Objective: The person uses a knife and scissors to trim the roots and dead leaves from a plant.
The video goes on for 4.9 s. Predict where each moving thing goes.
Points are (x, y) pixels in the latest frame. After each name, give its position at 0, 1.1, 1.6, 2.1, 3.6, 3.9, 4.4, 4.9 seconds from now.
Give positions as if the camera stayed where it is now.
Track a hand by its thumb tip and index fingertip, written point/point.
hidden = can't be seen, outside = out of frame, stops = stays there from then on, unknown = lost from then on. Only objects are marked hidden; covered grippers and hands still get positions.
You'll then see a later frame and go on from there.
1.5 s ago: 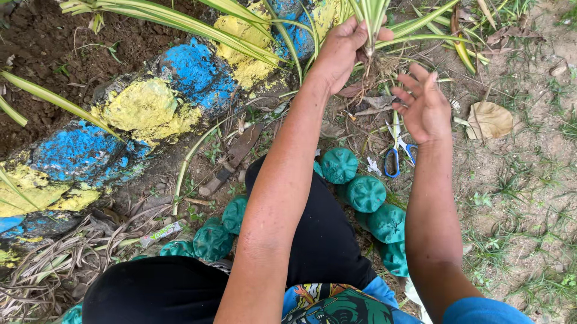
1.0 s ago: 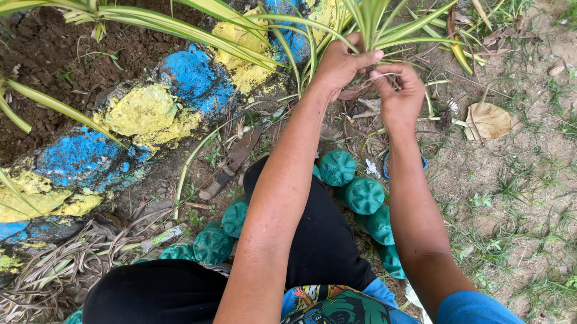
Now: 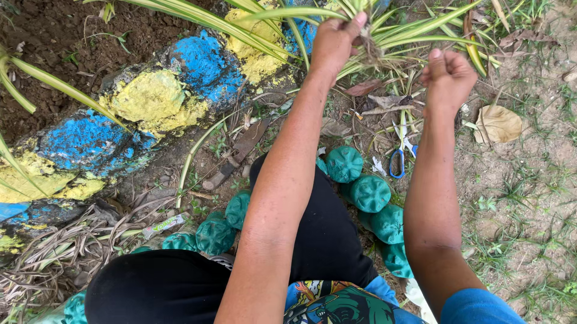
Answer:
bunch of striped spider plants: (362, 22) (362, 39) (347, 34) (335, 50) (110, 3) (72, 55) (101, 52) outside
blue-handled scissors: (402, 151) (402, 151) (402, 151) (409, 146) (465, 68) (358, 89) (288, 65) outside
left hand: (362, 21)/(362, 26) (369, 62)/(360, 48) (356, 29)/(338, 19) (323, 4)/(307, 1) (111, 65)/(108, 67) (81, 95)/(81, 100) (130, 113)/(117, 82) (66, 35)/(66, 7)
right hand: (437, 48)/(427, 58) (397, 49)/(379, 45) (423, 90)/(411, 95) (395, 167)/(414, 150) (382, 71)/(403, 24) (321, 92)/(332, 55) (257, 66)/(256, 45) outside

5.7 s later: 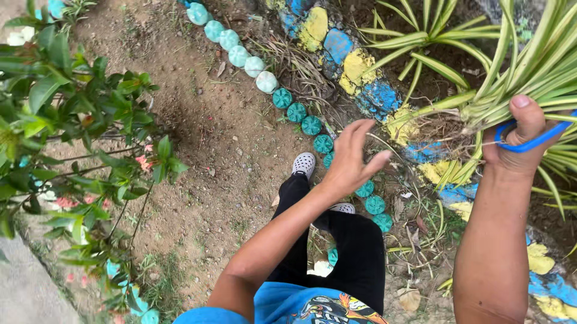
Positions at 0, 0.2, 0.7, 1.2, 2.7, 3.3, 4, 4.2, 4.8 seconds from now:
bunch of striped spider plants: (514, 86) (476, 21) outside outside outside outside outside outside outside
blue-handled scissors: (527, 137) (494, 84) outside outside outside outside outside outside outside
left hand: (386, 156)/(372, 123) (312, 144)/(317, 130) outside outside outside outside outside outside outside
right hand: (518, 103)/(547, 73) (473, 45)/outside outside outside outside outside outside outside outside

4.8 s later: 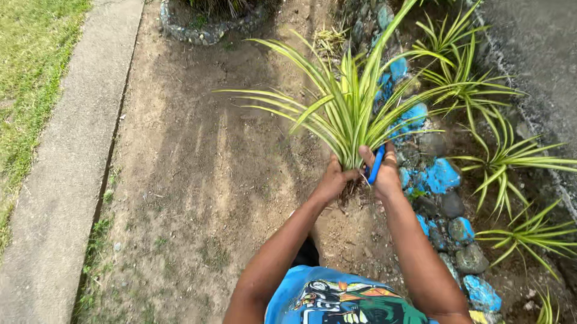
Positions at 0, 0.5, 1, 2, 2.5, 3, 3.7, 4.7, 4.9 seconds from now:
bunch of striped spider plants: (356, 121) (363, 25) outside outside outside outside outside outside outside
blue-handled scissors: (376, 165) (366, 55) outside outside outside outside outside outside outside
left hand: (359, 184)/(352, 165) (353, 71)/(347, 70) outside outside outside outside outside outside outside
right hand: (362, 159)/(371, 150) (347, 48)/(365, 34) outside outside outside outside outside outside outside

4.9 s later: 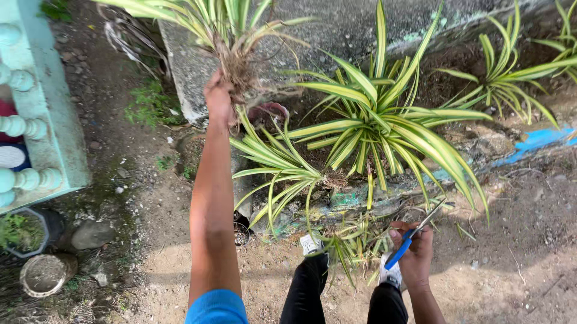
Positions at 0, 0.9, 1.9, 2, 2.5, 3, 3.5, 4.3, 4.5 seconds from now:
blue-handled scissors: (408, 238) outside outside outside outside outside outside outside (496, 320)
spider plant with long roots: (231, 38) outside outside outside outside outside outside outside (469, 284)
smaller striped spider plant: hidden (387, 186) (487, 270) (488, 276) (428, 264) stops
left hand: (231, 85)/(229, 66) outside/(429, 297) outside outside outside outside outside outside/(494, 314) (458, 296)/(443, 269)
right hand: (394, 234)/(409, 228) outside outside outside outside outside outside outside/(549, 321) (461, 294)/(479, 288)

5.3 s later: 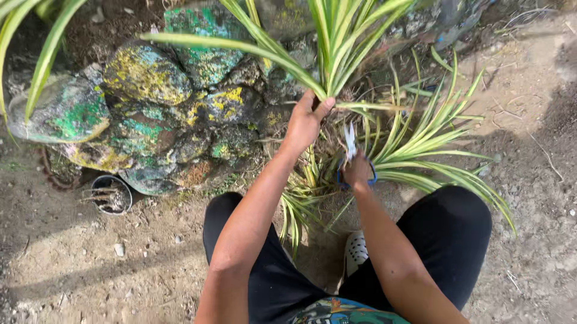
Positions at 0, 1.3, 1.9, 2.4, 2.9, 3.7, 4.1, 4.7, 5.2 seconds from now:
blue-handled scissors: (353, 157) (319, 166) (319, 166) (319, 166) (319, 166) (319, 166) (319, 166) (319, 166) (325, 157)
spider plant with long roots: (332, 67) (317, 76) (320, 90) (318, 90) (332, 92) (353, 109) (391, 102) (407, 100) (330, 123)
left hand: (331, 99)/(327, 85) (316, 95)/(319, 87) (318, 111)/(322, 99) (315, 105)/(322, 97) (332, 100)/(325, 82) (341, 108)/(348, 112) (345, 153)/(346, 149) (326, 217)/(313, 184) (338, 147)/(336, 122)
right hand: (345, 164)/(359, 148) (337, 104)/(331, 107) (350, 106)/(349, 100) (348, 119)/(337, 131) (336, 135)/(343, 121) (341, 120)/(342, 108) (401, 98)/(386, 97) (404, 92)/(398, 101) (374, 130)/(340, 128)

